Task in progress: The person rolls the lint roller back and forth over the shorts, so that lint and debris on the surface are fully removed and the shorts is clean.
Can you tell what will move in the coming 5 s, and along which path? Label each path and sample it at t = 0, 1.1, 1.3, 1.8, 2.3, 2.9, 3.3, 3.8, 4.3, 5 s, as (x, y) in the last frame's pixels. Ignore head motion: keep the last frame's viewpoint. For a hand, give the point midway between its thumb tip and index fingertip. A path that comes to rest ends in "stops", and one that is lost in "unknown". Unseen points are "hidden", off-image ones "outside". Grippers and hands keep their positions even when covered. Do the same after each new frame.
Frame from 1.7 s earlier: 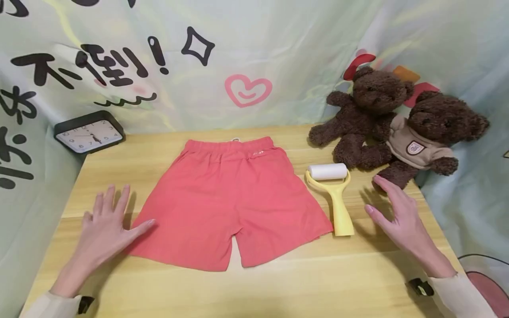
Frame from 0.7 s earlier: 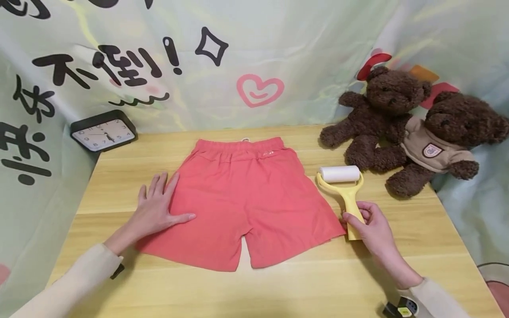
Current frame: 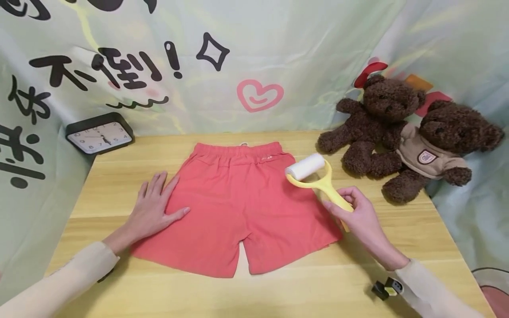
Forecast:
yellow lint roller with white roll: (323, 184) (222, 147) (209, 150) (205, 156) (211, 155) (234, 156) (250, 156) (267, 155) (294, 154) (317, 156)
right hand: (336, 200) (239, 155) (226, 156) (218, 161) (226, 162) (249, 162) (265, 160) (284, 159) (310, 158) (335, 159)

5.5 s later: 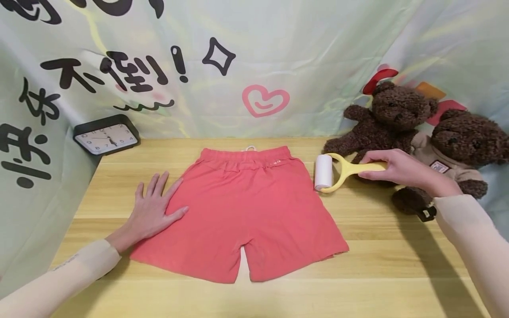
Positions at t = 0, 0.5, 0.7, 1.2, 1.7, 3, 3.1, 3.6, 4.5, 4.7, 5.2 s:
yellow lint roller with white roll: (348, 169) (350, 178) (345, 176) (310, 176) (240, 187) (188, 194) (189, 194) (198, 194) (227, 194) (238, 194) (266, 192)
left hand: (186, 195) (183, 198) (176, 205) (166, 223) (162, 231) stops
right hand: (366, 174) (371, 183) (365, 183) (329, 185) (257, 197) (204, 202) (205, 202) (214, 202) (243, 200) (255, 199) (283, 196)

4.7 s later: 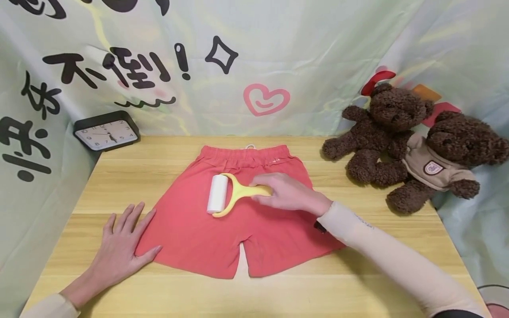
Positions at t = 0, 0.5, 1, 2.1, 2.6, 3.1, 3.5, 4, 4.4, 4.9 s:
yellow lint roller with white roll: (239, 191) (266, 190) (292, 189) (331, 190) (343, 191) (356, 191) (362, 183) (309, 194) (241, 211) (180, 233)
left hand: (161, 230) (161, 230) (162, 231) (161, 230) (161, 230) (161, 231) (151, 232) stops
right hand: (255, 197) (283, 194) (311, 192) (350, 196) (363, 196) (378, 196) (385, 189) (328, 203) (260, 220) (197, 240)

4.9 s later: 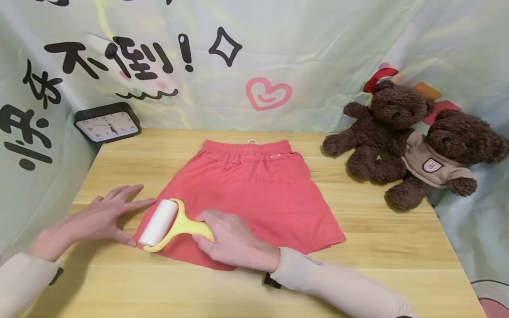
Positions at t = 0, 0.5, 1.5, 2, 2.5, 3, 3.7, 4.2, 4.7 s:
yellow lint roller with white roll: (181, 225) (170, 222) (169, 224) (175, 227) (187, 230) (189, 230) (206, 233) (233, 236) (255, 234)
right hand: (198, 233) (184, 232) (186, 237) (195, 241) (207, 243) (210, 243) (228, 247) (254, 249) (275, 245)

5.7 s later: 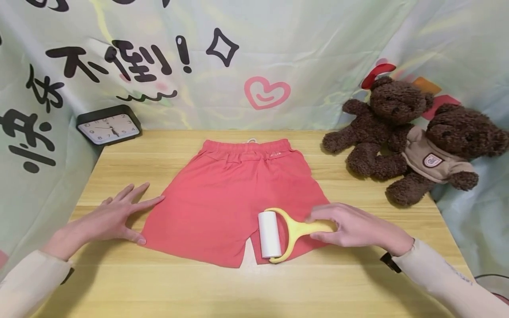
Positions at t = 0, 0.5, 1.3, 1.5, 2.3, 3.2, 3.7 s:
yellow lint roller with white roll: (296, 230) (311, 226) (339, 222) (347, 221) (379, 225) (393, 203) (372, 199)
right hand: (315, 236) (327, 229) (357, 227) (366, 226) (400, 228) (412, 222) (383, 221)

